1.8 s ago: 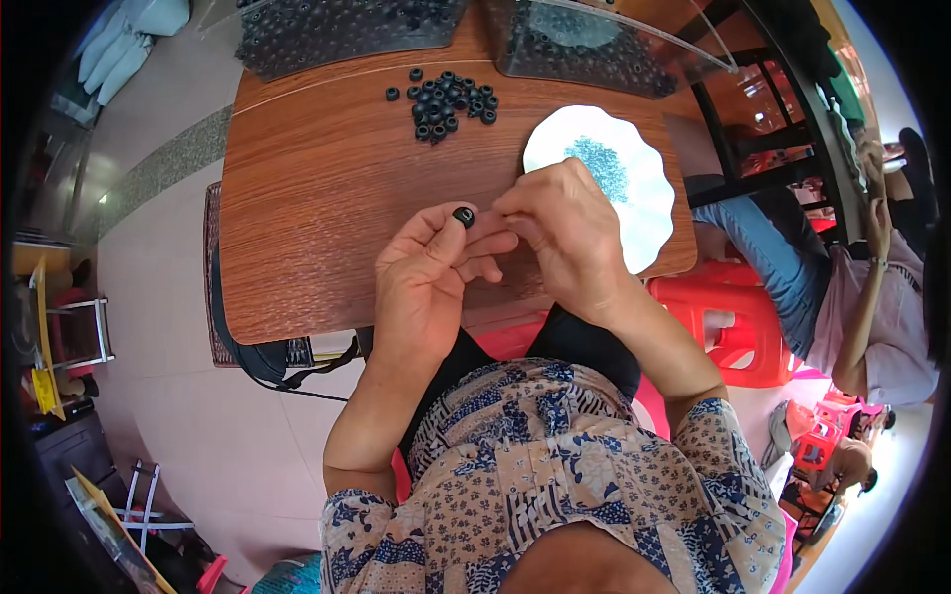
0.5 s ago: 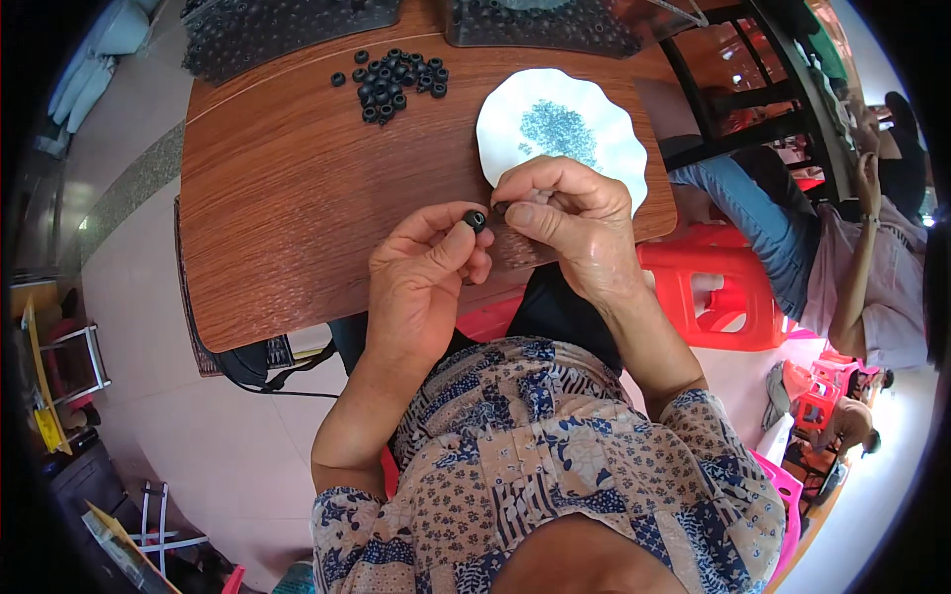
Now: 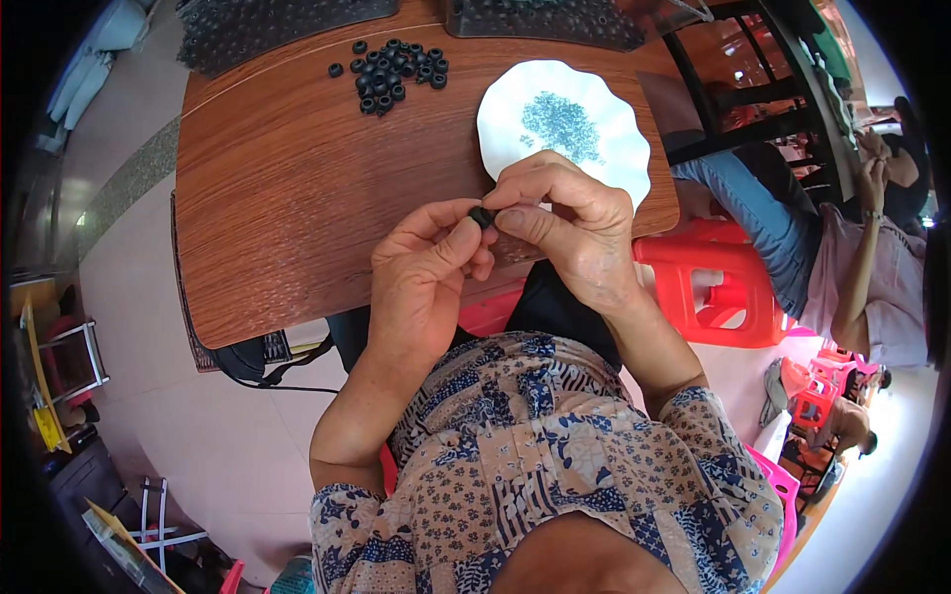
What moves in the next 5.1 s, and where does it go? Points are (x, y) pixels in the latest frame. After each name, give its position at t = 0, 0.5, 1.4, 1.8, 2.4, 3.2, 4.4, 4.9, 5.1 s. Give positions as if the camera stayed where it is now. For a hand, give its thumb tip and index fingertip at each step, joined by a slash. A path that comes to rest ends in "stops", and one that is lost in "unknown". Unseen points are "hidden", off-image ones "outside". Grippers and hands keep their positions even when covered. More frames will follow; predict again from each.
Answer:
black round bead: (336, 70) (336, 70) (336, 70) (336, 70) (336, 70) (336, 70) (331, 72) (397, 153) (457, 193)
left hand: (464, 222)/(476, 201) (470, 225)/(480, 204) (455, 215)/(475, 204) (450, 221)/(470, 211) (452, 228)/(472, 223) (451, 222)/(466, 223) (334, 84)/(336, 62) (381, 151)/(407, 141) (436, 182)/(467, 178)
right hand: (502, 219)/(494, 199) (506, 216)/(496, 198) (487, 229)/(486, 195) (487, 227)/(493, 197) (479, 237)/(490, 207) (474, 232)/(467, 212) (494, 245)/(493, 228) (493, 223)/(493, 196) (487, 211)/(489, 172)

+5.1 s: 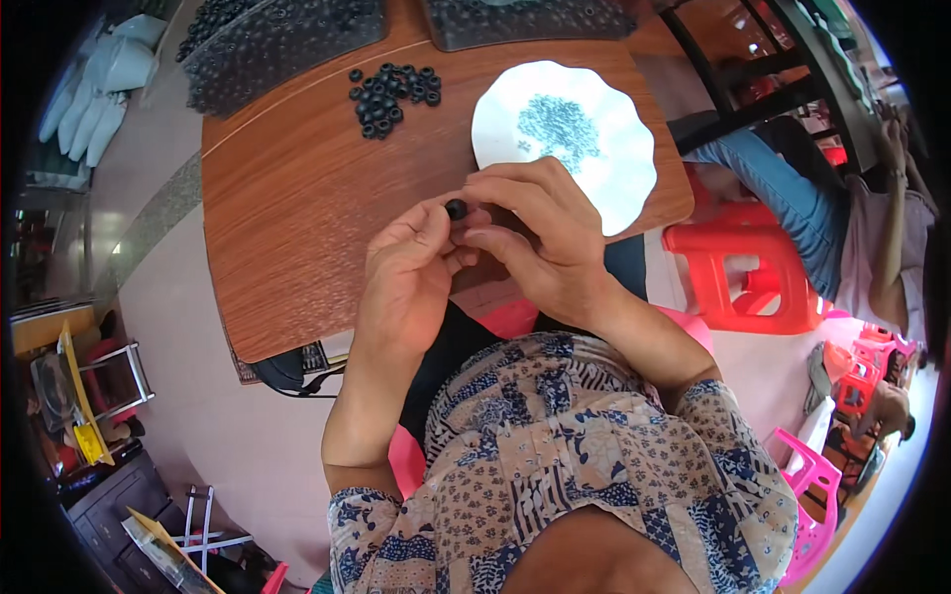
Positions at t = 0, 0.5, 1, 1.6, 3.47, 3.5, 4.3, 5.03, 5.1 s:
black round bead: (456, 209) (500, 244) (498, 246) (497, 249) (528, 154) (527, 154) (532, 136) (529, 127) (529, 126)
left hand: (436, 202)/(468, 193) (479, 231)/(498, 234) (476, 240)/(501, 242) (478, 243)/(495, 233) (536, 166)/(519, 148) (535, 166)/(520, 148) (538, 150)/(521, 133) (535, 139)/(517, 123) (535, 139)/(516, 123)
right hand: (488, 223)/(481, 188) (509, 248)/(497, 225) (512, 255)/(509, 228) (524, 242)/(516, 220) (544, 199)/(553, 191) (544, 199)/(553, 189) (554, 186)/(562, 169) (548, 183)/(555, 167) (546, 185)/(552, 166)

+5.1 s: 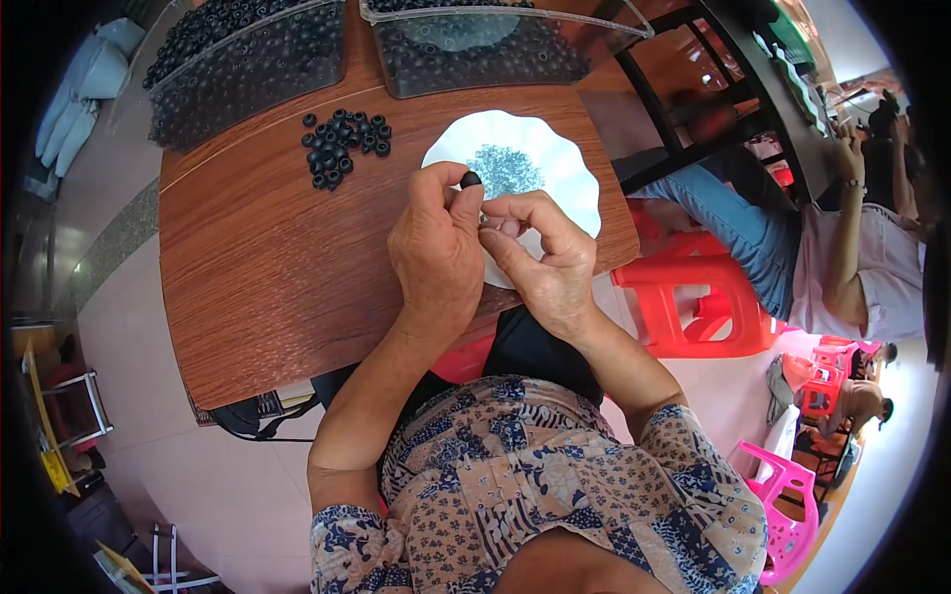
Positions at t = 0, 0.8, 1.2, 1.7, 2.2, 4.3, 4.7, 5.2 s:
black round bead: (470, 181) (472, 183) (474, 185) (473, 181) (464, 181) (398, 266) (368, 250) (369, 252)
tiny metal ring: (483, 220) (483, 225) (484, 237) (485, 232) (493, 221) (401, 263) (371, 250) (370, 252)
left hand: (477, 191)/(459, 175) (479, 194)/(460, 176) (481, 197)/(466, 181) (481, 194)/(466, 182) (467, 188)/(455, 175) (389, 265)/(397, 248) (360, 252)/(367, 245) (357, 255)/(367, 247)
right hand: (487, 236)/(493, 218) (490, 238)/(495, 227) (496, 243)/(498, 232) (496, 243)/(496, 228) (502, 230)/(508, 219) (446, 254)/(420, 229) (402, 139)/(388, 131) (371, 127)/(352, 126)

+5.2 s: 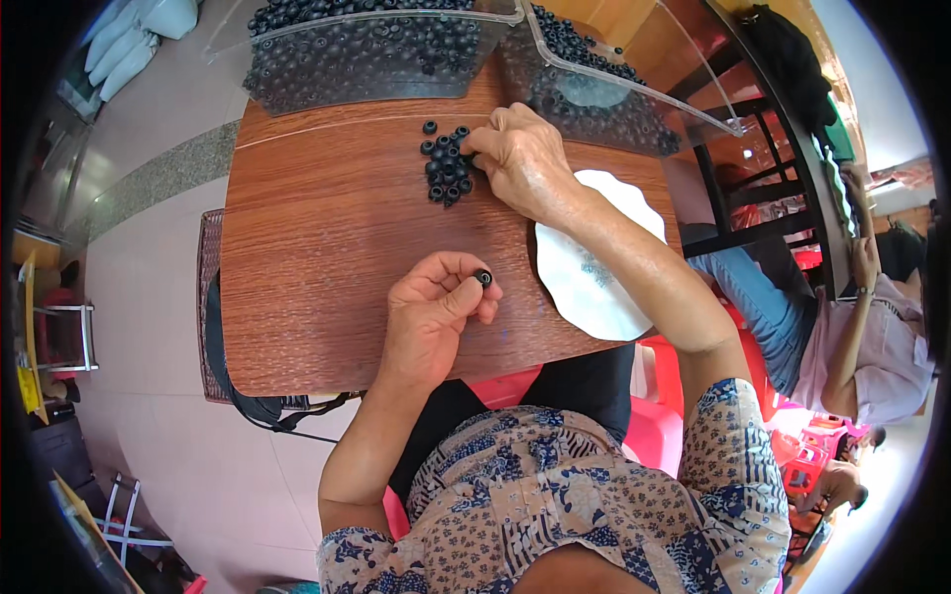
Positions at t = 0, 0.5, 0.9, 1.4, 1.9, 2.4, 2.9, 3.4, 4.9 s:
black round bead: (483, 278) (485, 278) (482, 277) (494, 284) (519, 307) (544, 317) (561, 323) stops
small black insert: hidden hidden (497, 192) (531, 267) (557, 296) (562, 320) (572, 320) (582, 321) hidden
tiny metal ring: (484, 278) (488, 278) (485, 277) (495, 284) (522, 307) (547, 319) hidden hidden hidden
left hand: (474, 278)/(479, 271) (475, 278)/(481, 270) (474, 279)/(480, 270) (484, 286)/(491, 272) (509, 307)/(518, 295) (535, 320)/(543, 302) (556, 327)/(559, 306) (565, 323)/(569, 306) (559, 318)/(563, 309)
right hand: (489, 154)/(472, 147) (477, 167)/(468, 163) (506, 198)/(503, 185) (537, 273)/(528, 256) (565, 299)/(554, 284) (567, 329)/(568, 308) (576, 333)/(578, 317) (586, 325)/(588, 311) (576, 324)/(584, 303)

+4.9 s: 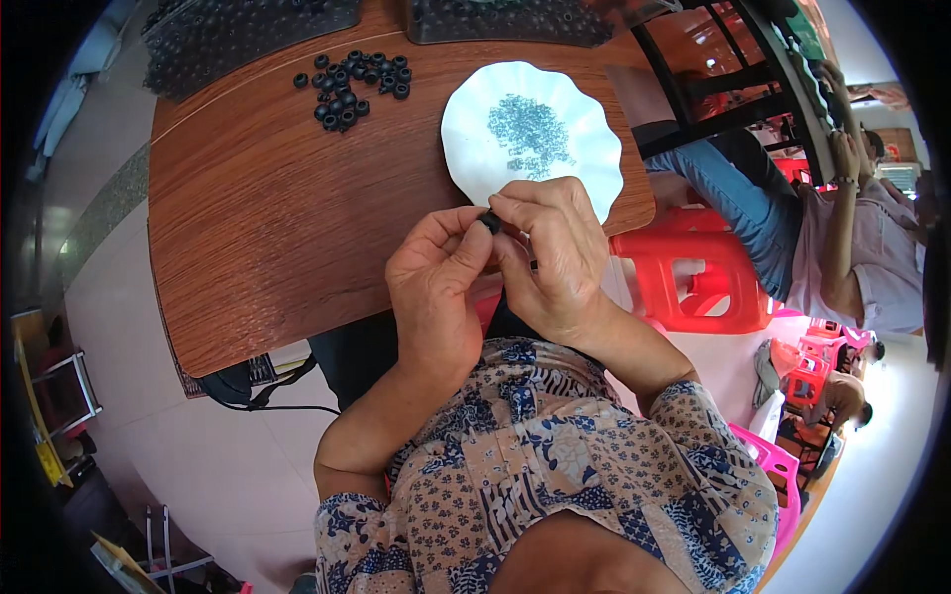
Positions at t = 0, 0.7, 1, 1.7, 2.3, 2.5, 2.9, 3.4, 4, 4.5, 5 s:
black round bead: (489, 221) (477, 213) (476, 212) (480, 208) (483, 201) (477, 210) (472, 207) hidden hidden hidden hidden
black round bead: (300, 80) (300, 80) (300, 80) (300, 80) (300, 80) (300, 80) (300, 80) (300, 80) (300, 80) (317, 113) (338, 153)
left hand: (476, 221)/(484, 211) (464, 216)/(473, 204) (465, 215)/(472, 205) (471, 208)/(471, 186) (463, 207)/(474, 192) (462, 211)/(470, 197) (465, 208)/(472, 200) (334, 70)/(326, 63) (280, 20)/(283, 8) (297, 86)/(294, 75) (324, 145)/(332, 131)
right hand: (505, 228)/(501, 198) (489, 228)/(491, 197) (496, 220)/(489, 188) (489, 221)/(490, 184) (491, 214)/(495, 172) (486, 224)/(488, 182) (487, 226)/(482, 186) (465, 226)/(464, 178) (505, 220)/(501, 190) (505, 236)/(500, 212) (490, 218)/(485, 196)

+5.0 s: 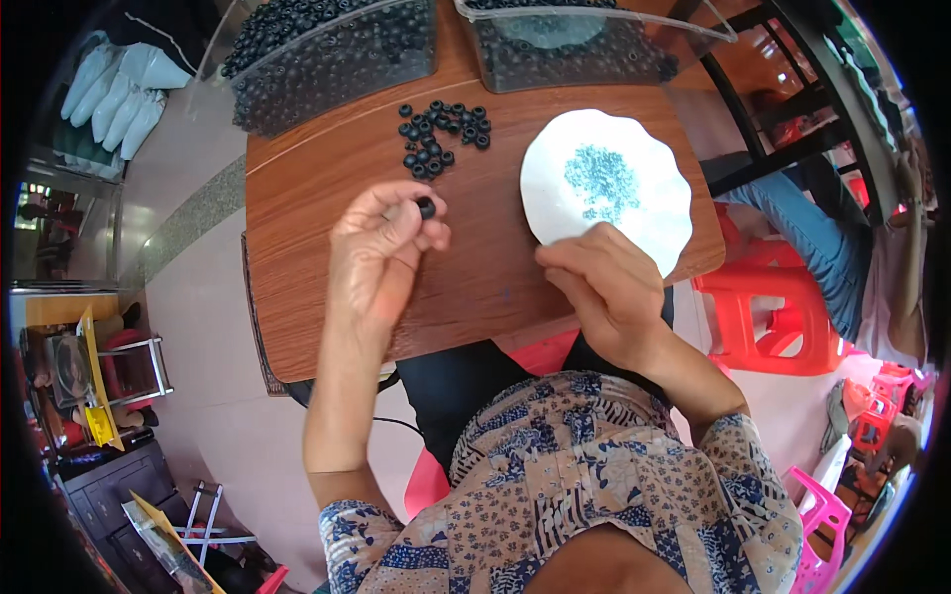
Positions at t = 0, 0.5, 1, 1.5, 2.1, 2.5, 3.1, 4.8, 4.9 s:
black round bead: (425, 208) (535, 268) (544, 291) (522, 274) (527, 273) (533, 273) (511, 264) (443, 252) (459, 252)
small black insert: hidden hidden hidden hidden hidden hidden hidden (453, 197) (483, 227)
tiny metal ring: hidden hidden hidden hidden hidden (542, 274) hidden (446, 249) (463, 250)
left hand: (412, 202)/(418, 187) (516, 264)/(514, 241) (529, 282)/(543, 275) (508, 271)/(525, 262) (514, 273)/(528, 265) (522, 277)/(533, 258) (506, 269)/(520, 254) (436, 258)/(450, 242) (446, 258)/(461, 243)
right hand: (560, 269)/(554, 251) (547, 280)/(547, 246) (573, 292)/(570, 267) (596, 203)/(597, 196) (576, 207)/(584, 200) (563, 273)/(555, 262) (545, 286)/(533, 274) (460, 196)/(448, 188) (491, 229)/(480, 215)

